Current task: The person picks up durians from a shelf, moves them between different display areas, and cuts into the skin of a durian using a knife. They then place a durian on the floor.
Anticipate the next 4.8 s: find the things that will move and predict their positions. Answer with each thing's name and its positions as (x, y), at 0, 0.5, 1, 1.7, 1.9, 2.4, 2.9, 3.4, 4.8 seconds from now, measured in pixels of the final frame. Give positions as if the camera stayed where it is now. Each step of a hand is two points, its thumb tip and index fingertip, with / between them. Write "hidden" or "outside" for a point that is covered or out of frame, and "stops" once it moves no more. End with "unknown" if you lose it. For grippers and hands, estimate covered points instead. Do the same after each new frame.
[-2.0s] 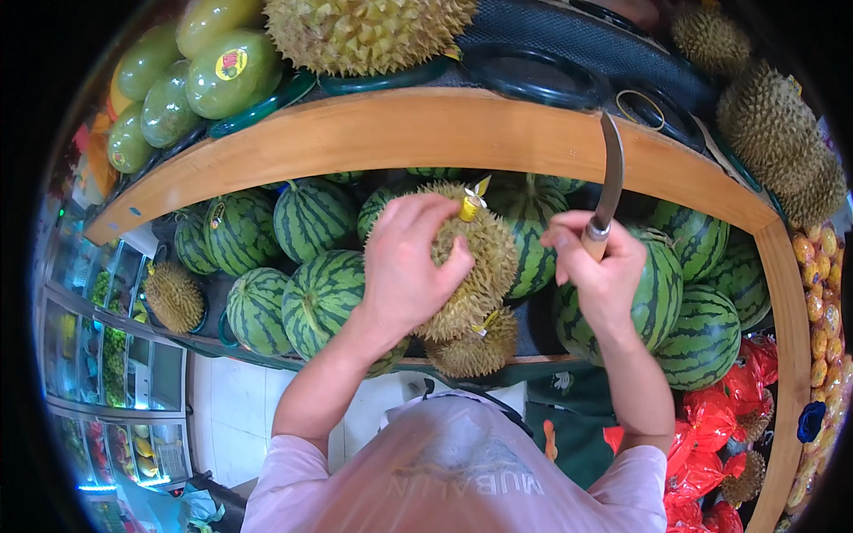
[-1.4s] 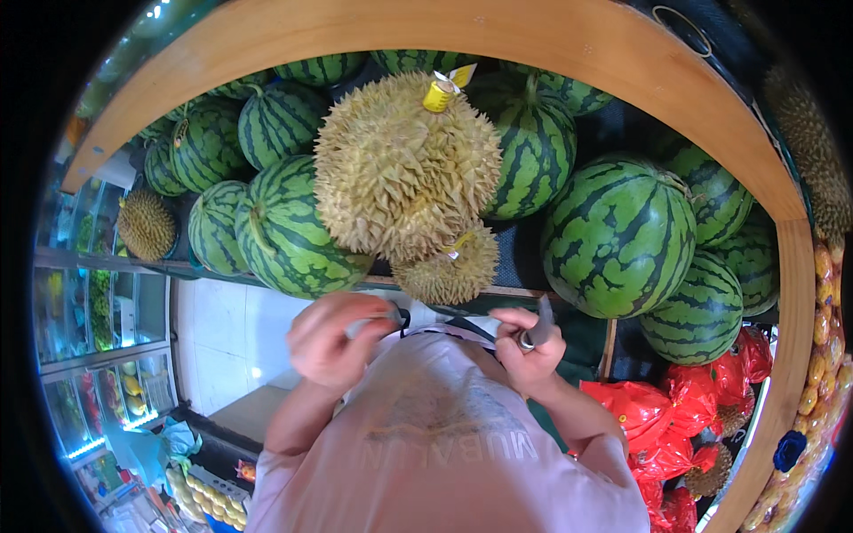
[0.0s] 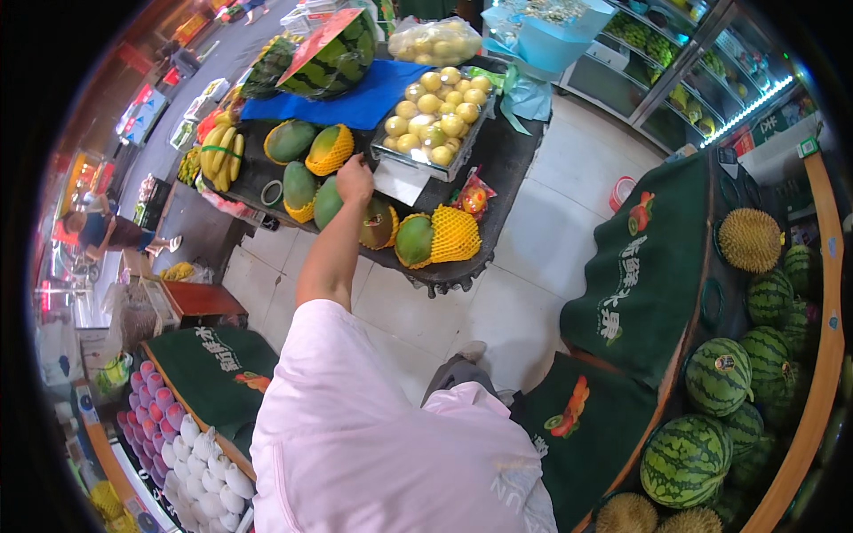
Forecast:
large greenish durian with yellow tag: (690, 524) (690, 524) (690, 524) outside outside outside hidden hidden hidden
left hand: (365, 162)/(363, 155) (473, 202)/(473, 193) (725, 480)/(727, 473) (723, 517)/(715, 516) (724, 520)/(720, 518) outside unknown

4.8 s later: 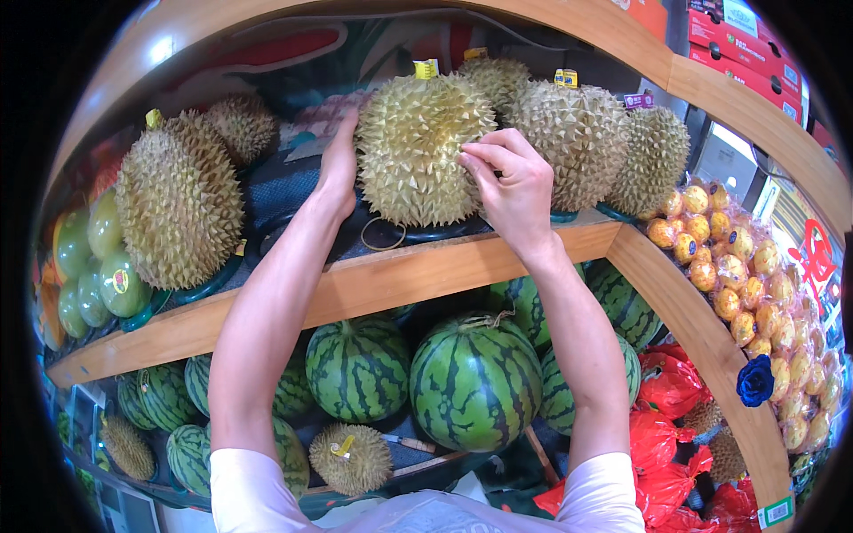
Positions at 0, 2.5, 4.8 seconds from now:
large greenish durian with yellow tag: (424, 149) (438, 134) (439, 147)
left hand: (354, 111)/(377, 120) (336, 261)/(315, 261) (325, 267)/(303, 246)
right hand: (464, 158)/(468, 149) (426, 63)/(425, 52) (457, 22)/(477, 39)

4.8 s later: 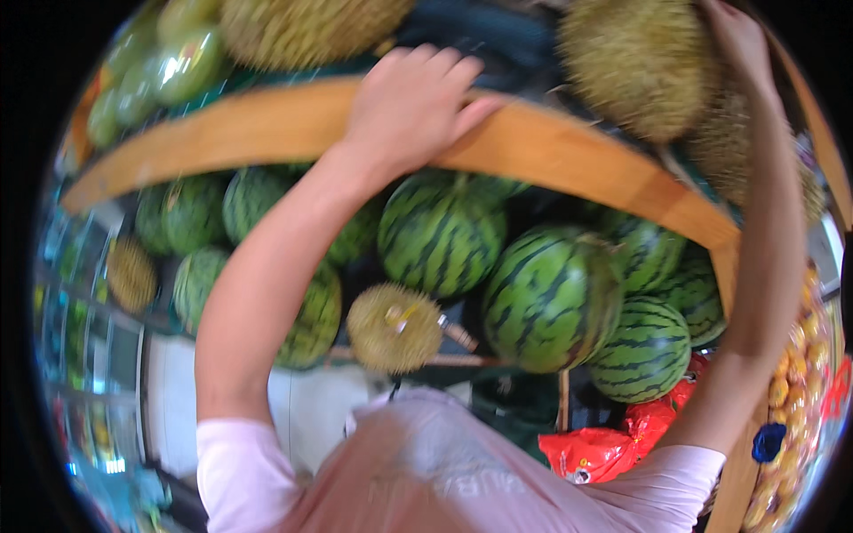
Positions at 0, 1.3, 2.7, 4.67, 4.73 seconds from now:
large greenish durian with yellow tag: (637, 60) (631, 53) (612, 41) (626, 52) (631, 53)
left hand: (484, 103)/(464, 71) (463, 106)/(450, 71) (477, 108)/(453, 84) outside/(562, 0) outside/(576, 5)

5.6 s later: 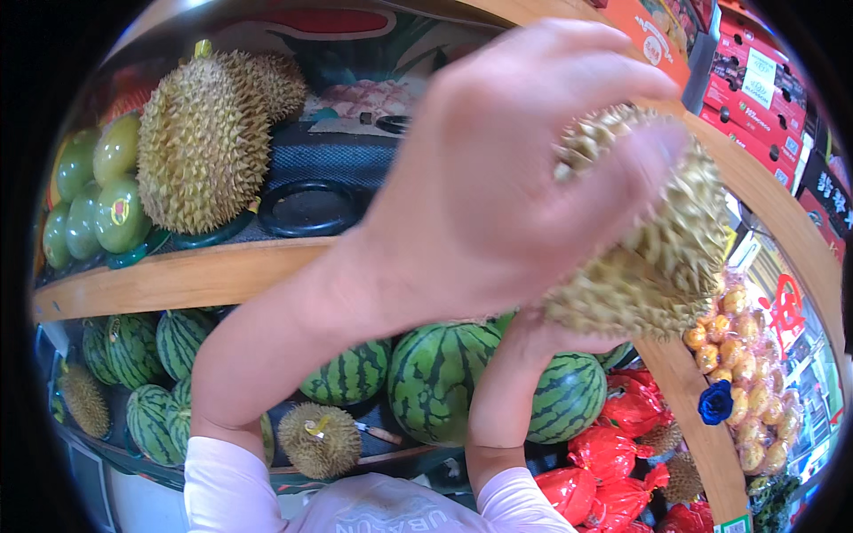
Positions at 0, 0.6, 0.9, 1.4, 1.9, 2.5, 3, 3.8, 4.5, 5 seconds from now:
large greenish durian with yellow tag: (629, 224) (641, 311) (605, 380) (571, 391) (557, 393) (560, 378) (546, 359) (487, 85) (369, 81) (405, 70)
left hand: (628, 139)/(620, 72) (494, 295)/(517, 222) (510, 458)/(542, 376) (497, 461)/(512, 395) (508, 461)/(513, 388) (489, 417)/(489, 336) (473, 381)/(479, 308) (371, 49)/(382, 35) (313, 48)/(321, 60) (349, 47)/(362, 50)
right hand: (635, 315)/(639, 255) (656, 314)/(633, 262) (598, 361)/(574, 314) (570, 373)/(548, 330) (570, 379)/(546, 337) (568, 360)/(545, 319) (561, 356)/(536, 314) (561, 147)/(600, 120) (429, 53)/(436, 45) (449, 50)/(462, 40)

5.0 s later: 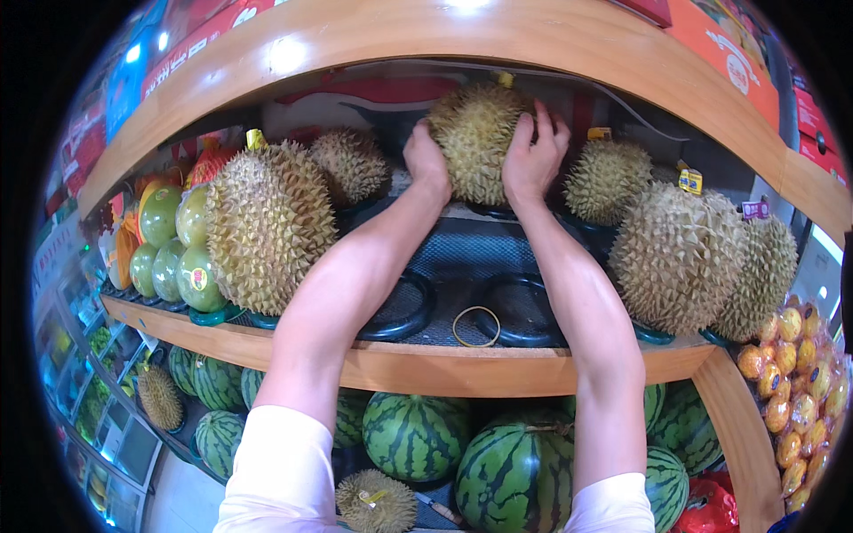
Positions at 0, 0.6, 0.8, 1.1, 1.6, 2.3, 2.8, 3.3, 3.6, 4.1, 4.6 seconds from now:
large greenish durian with yellow tag: (480, 143) (506, 156) (507, 156) (503, 154) (504, 165) (506, 162) stops
medium yellowish durian with yellow tag: (375, 502) (375, 502) (375, 502) (375, 502) (375, 502) (374, 505) (371, 506) (395, 505) (426, 506) (426, 509) (414, 526)
left hand: (419, 120)/(436, 121) (451, 146)/(458, 156) (455, 151)/(461, 158) (446, 155)/(453, 157) (404, 323)/(415, 288) (340, 532)/(343, 528) outside (368, 492)/(390, 482) (328, 474)/(360, 467) (279, 470)/(323, 460) (269, 492)/(317, 476)
right hand: (521, 116)/(534, 101) (516, 132)/(526, 111) (517, 132)/(528, 109) (515, 124)/(535, 105) (452, 156)/(455, 137) (380, 503)/(382, 491) (379, 501)/(371, 494) (377, 504)/(367, 491) (490, 512)/(487, 496) (482, 500)/(471, 487) (459, 509)/(453, 498)

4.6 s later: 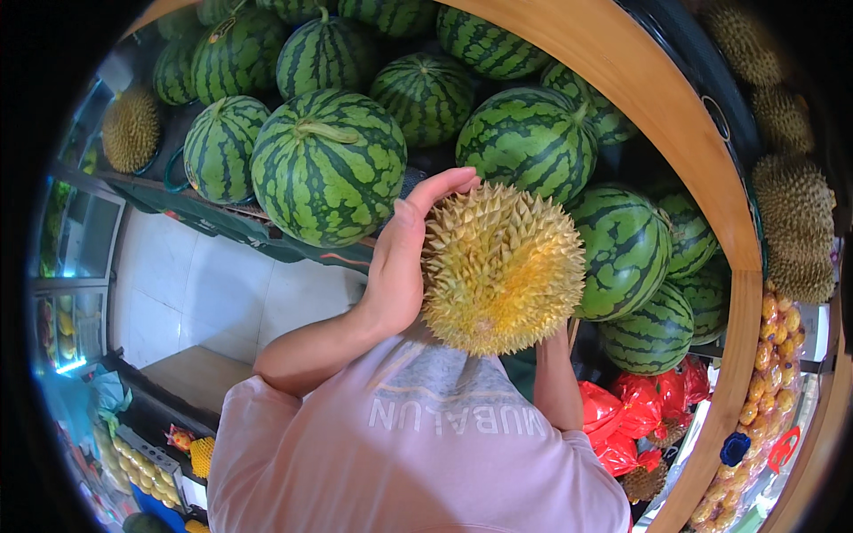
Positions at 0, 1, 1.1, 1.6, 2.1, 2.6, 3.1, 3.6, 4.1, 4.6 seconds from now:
medium yellowish durian with yellow tag: (503, 269) (505, 263) (523, 255) (691, 255) (811, 170) (757, 111) (759, 113) (781, 127) stops
left hand: (399, 193)/(469, 172) (485, 219)/(522, 223) (508, 208)/(544, 216) (602, 201)/(624, 216) (578, 234)/(591, 251) (554, 216)/(567, 229) (558, 218)/(568, 231) (544, 245)/(554, 257) (340, 248)/(371, 253) (144, 225)/(161, 214)
right hand: (545, 261)/(539, 246) (601, 305)/(623, 283) (635, 311)/(661, 289) (814, 238)/(808, 227) unknown

